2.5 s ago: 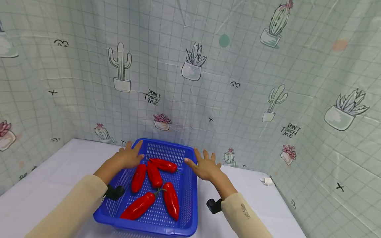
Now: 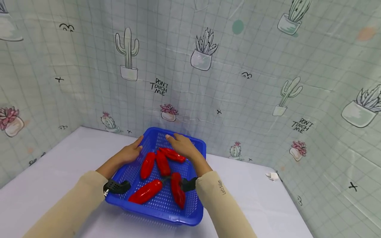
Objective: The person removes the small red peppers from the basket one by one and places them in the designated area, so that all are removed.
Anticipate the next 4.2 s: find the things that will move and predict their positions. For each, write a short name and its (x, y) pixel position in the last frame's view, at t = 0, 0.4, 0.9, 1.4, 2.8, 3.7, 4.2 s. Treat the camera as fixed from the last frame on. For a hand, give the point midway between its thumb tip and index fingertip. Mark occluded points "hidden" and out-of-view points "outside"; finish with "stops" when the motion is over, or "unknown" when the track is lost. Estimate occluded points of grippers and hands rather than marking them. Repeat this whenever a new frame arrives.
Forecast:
small red pepper: (148, 165) (148, 165) (147, 164) (146, 164) (148, 156) (156, 143) (163, 139)
right hand: (172, 135) (158, 146) (152, 157) (151, 152) (152, 146) (160, 133) (167, 130)

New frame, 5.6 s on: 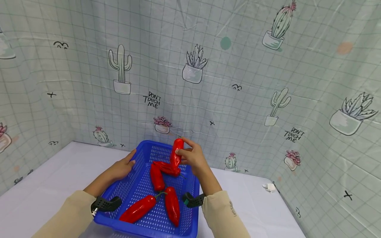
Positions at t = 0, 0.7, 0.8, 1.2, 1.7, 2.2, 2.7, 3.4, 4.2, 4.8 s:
small red pepper: (177, 153) (188, 158) (189, 158) (195, 161) (204, 163) (209, 167) (209, 173) (208, 184) (205, 190) (203, 187)
right hand: (181, 143) (191, 147) (193, 147) (198, 150) (206, 152) (211, 156) (211, 162) (210, 173) (209, 184) (216, 177)

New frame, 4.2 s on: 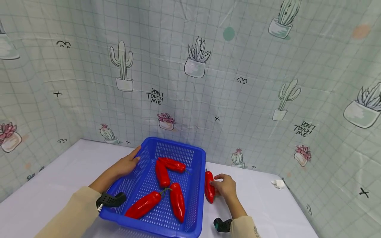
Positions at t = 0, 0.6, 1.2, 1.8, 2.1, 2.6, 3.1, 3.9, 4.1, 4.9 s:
small red pepper: (163, 175) (163, 175) (163, 175) (163, 175) (163, 175) (163, 175) (163, 175) (160, 175) (158, 176) (152, 162)
right hand: (214, 180) (222, 173) (214, 148) (200, 140) (191, 141) (182, 143) (177, 153) (163, 166) (160, 174) (153, 158)

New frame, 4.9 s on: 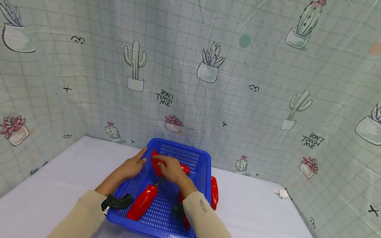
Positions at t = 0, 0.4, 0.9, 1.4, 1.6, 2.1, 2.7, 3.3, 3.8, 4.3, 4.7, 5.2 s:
small red pepper: (157, 164) (160, 163) (163, 157) (163, 174) (163, 176) (162, 175) (167, 168) (167, 160) (169, 158) (180, 156) (190, 156) (200, 159)
right hand: (158, 160) (162, 164) (162, 158) (162, 160) (163, 164) (163, 164) (168, 155) (169, 147) (171, 146) (181, 143) (191, 144) (203, 147)

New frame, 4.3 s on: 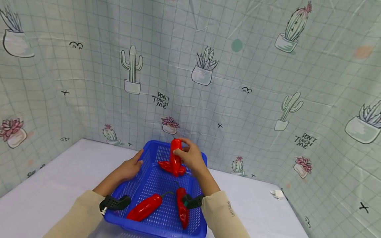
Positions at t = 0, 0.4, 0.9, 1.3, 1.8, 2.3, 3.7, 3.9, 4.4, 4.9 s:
small red pepper: (176, 157) (185, 157) (196, 160) (205, 164) (216, 173) (217, 183) (212, 195) stops
right hand: (177, 144) (187, 145) (199, 148) (207, 152) (217, 161) (219, 171) (219, 184) (221, 183) (214, 165) (206, 152)

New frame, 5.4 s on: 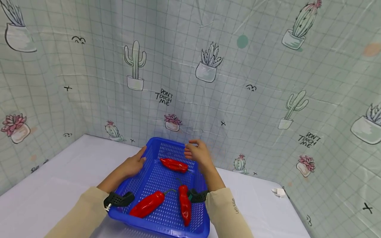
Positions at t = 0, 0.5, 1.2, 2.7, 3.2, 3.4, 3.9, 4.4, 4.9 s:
small red pepper: (148, 204) (148, 204) (148, 204) (147, 180) (154, 171) (155, 170) (155, 170) (158, 167) (157, 166)
right hand: (189, 143) (173, 145) (163, 176) (148, 165) (158, 162) (159, 160) (158, 161) (161, 157) (161, 155)

